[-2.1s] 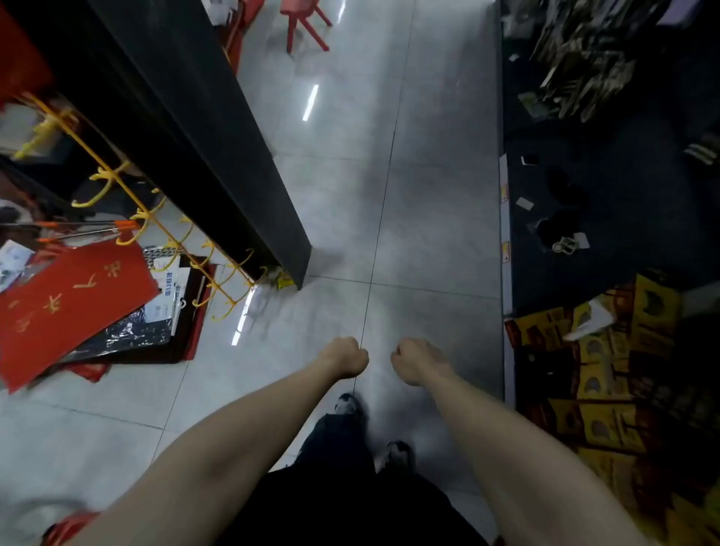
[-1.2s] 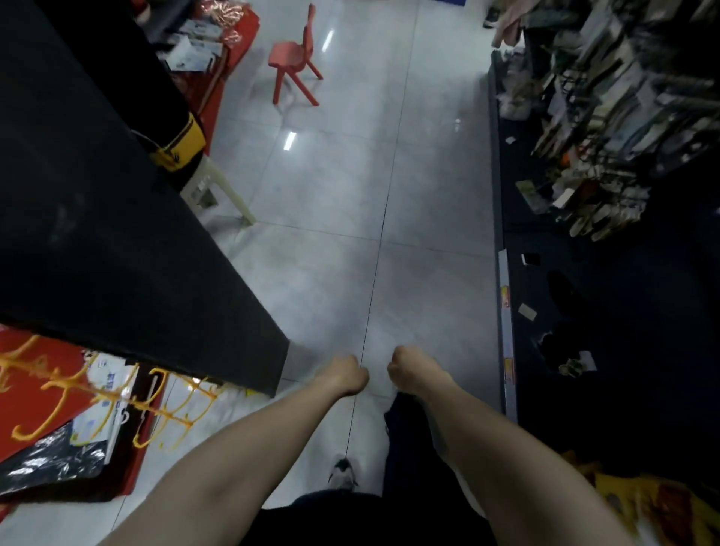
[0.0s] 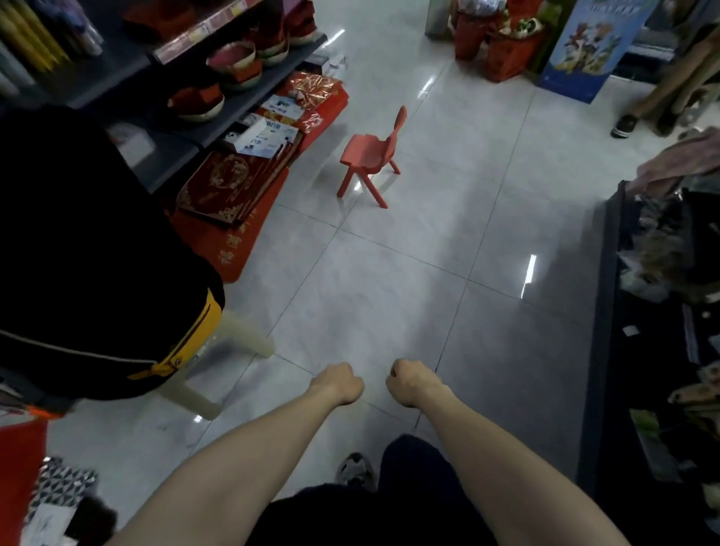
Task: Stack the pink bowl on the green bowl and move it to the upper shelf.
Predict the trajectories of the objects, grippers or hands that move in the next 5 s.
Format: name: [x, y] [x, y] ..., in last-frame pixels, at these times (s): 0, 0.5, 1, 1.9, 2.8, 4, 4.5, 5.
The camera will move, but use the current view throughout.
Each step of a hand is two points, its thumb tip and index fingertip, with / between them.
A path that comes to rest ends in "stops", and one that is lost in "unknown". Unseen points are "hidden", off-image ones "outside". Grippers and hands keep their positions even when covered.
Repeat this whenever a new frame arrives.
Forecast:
left hand: [353, 379]/[345, 383] [380, 236]/[375, 246] [371, 182]/[368, 188] [341, 109]/[339, 120] [292, 74]/[294, 74] [272, 78]/[274, 89] [278, 130]/[281, 138] [272, 123]/[272, 129]
right hand: [396, 376]/[399, 380] [419, 240]/[419, 248] [394, 179]/[396, 186] [365, 98]/[367, 106] [310, 71]/[313, 77] [271, 64]/[274, 71] [284, 117]/[285, 122] [283, 126]/[283, 129]

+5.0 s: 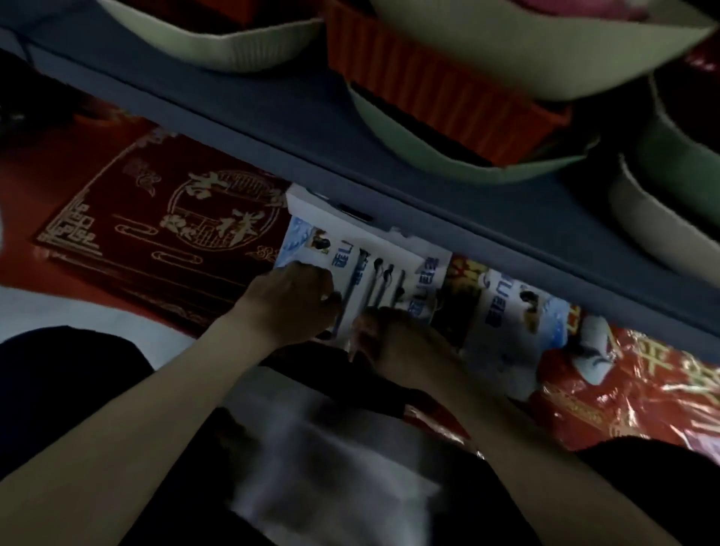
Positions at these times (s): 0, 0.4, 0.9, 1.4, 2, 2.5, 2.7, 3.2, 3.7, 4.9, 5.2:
translucent pink faceted bowl: [585, 8] [585, 8] [585, 8] [585, 8] [585, 8] outside outside outside outside hidden hidden
left hand: [333, 290]/[324, 295] [355, 323]/[351, 342] [430, 325]/[394, 358] [710, 269]/[592, 268] [415, 16]/outside outside outside/[400, 13] outside outside unknown
right hand: [357, 332]/[361, 332] [417, 336]/[410, 333] [603, 377]/[573, 378] outside outside outside outside/[538, 41] outside/[539, 5] outside unknown

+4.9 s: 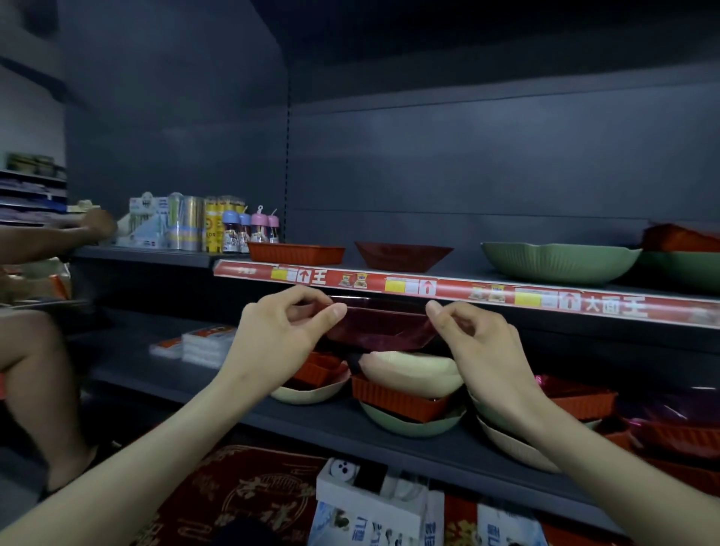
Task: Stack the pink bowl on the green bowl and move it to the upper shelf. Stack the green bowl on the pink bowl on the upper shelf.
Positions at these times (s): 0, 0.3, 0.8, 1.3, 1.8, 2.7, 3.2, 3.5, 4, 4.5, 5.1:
translucent pink faceted bowl: [380, 324] [390, 284] [399, 190] [404, 218] [394, 242] [394, 254] [403, 254] stops
left hand: [340, 305]/[335, 309] [342, 281]/[338, 283] [351, 215]/[354, 210] [368, 218]/[368, 220] [366, 227]/[369, 227] [358, 241]/[356, 235] [354, 276]/[371, 275] [377, 314]/[389, 318] [387, 379]/[388, 357] [399, 375]/[385, 366] [400, 374]/[382, 374]
right hand: [433, 303]/[433, 338] [442, 277]/[440, 304] [434, 216]/[434, 231] [429, 217]/[431, 231] [418, 228]/[422, 235] [413, 254]/[432, 234] [422, 269]/[428, 264] [418, 308]/[425, 312] [437, 375]/[442, 375] [440, 387]/[444, 361] [430, 381]/[444, 374]

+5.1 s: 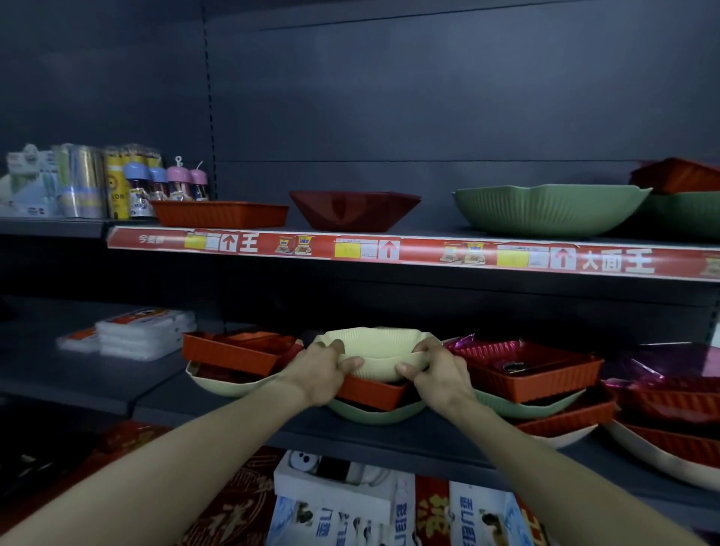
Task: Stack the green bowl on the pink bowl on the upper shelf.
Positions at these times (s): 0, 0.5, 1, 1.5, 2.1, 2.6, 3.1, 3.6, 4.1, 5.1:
pale green ribbed bowl: [375, 352] [382, 349] [394, 359] [473, 399] [630, 331] outside [702, 51] [601, 127] [565, 175] [563, 187]
left hand: [360, 358]/[340, 358] [345, 346]/[326, 341] [362, 370]/[333, 372] [437, 420]/[388, 420] [570, 369]/[512, 334] [672, 169]/[584, 169] [636, 68]/[585, 93] [574, 114]/[535, 141] [554, 157]/[518, 172] [556, 183]/[494, 163]
right hand: [396, 363]/[413, 353] [413, 361]/[426, 351] [448, 380]/[458, 365] [560, 437]/[571, 390] outside outside outside [680, 116]/[687, 102] [630, 171]/[617, 173] [611, 190]/[640, 172]

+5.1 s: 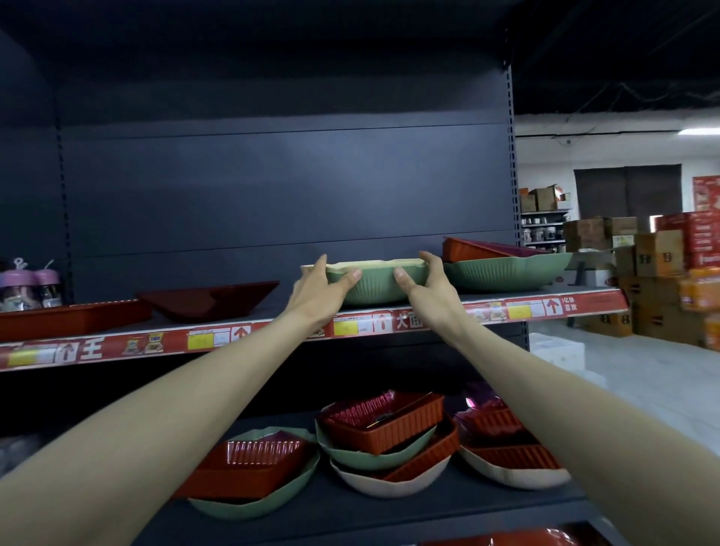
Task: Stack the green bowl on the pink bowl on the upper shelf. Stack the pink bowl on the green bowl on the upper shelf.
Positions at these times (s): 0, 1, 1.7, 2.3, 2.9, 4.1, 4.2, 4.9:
translucent pink faceted bowl: [371, 409] [371, 409] [371, 409] [394, 411] [396, 409] [373, 414] [372, 413] [278, 453]
left hand: [360, 267]/[323, 252] [350, 267]/[314, 255] [364, 371]/[368, 351] [360, 416]/[366, 408] [360, 421]/[367, 433] [347, 417]/[344, 422] [344, 419]/[340, 422] [237, 449]/[238, 452]
right hand: [398, 268]/[420, 252] [383, 280]/[411, 247] [405, 354]/[406, 340] [434, 411]/[427, 394] [432, 399]/[423, 389] [424, 409]/[413, 405] [417, 407]/[409, 406] [329, 447]/[330, 451]

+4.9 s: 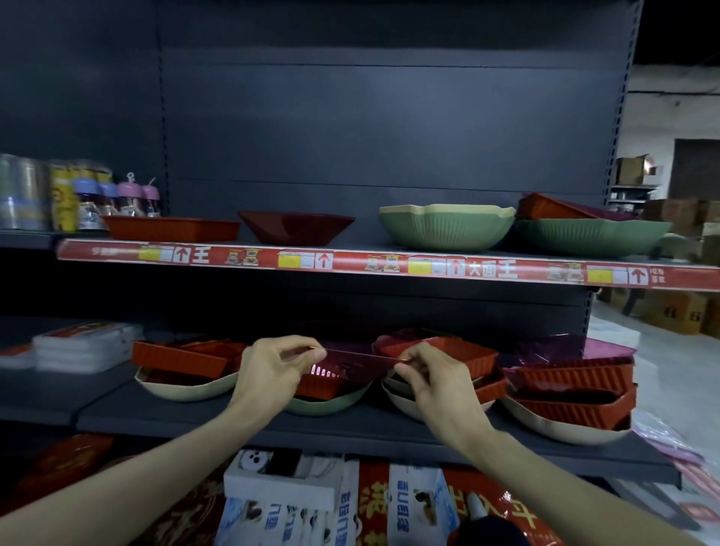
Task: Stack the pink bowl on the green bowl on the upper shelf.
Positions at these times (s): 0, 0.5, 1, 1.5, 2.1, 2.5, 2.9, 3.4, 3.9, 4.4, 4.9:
translucent pink faceted bowl: [358, 361] [295, 351] [255, 277] [266, 176] [281, 168] [280, 194] [287, 223] [291, 225] stops
left hand: [325, 351]/[326, 353] [244, 350]/[248, 352] [193, 291]/[196, 291] [213, 199]/[215, 201] [246, 178]/[246, 183] [251, 191]/[251, 192] [254, 204]/[257, 203] [252, 211]/[250, 201] [244, 214]/[237, 205] [241, 291]/[255, 288] [246, 367]/[262, 359]
right hand: [400, 365]/[401, 368] [346, 362]/[346, 363] [317, 301]/[316, 301] [323, 198]/[321, 203] [328, 181]/[323, 186] [315, 196]/[317, 195] [316, 216]/[320, 212] [318, 223]/[329, 202] [314, 229]/[330, 203] [291, 291]/[296, 269] [318, 377]/[326, 363]

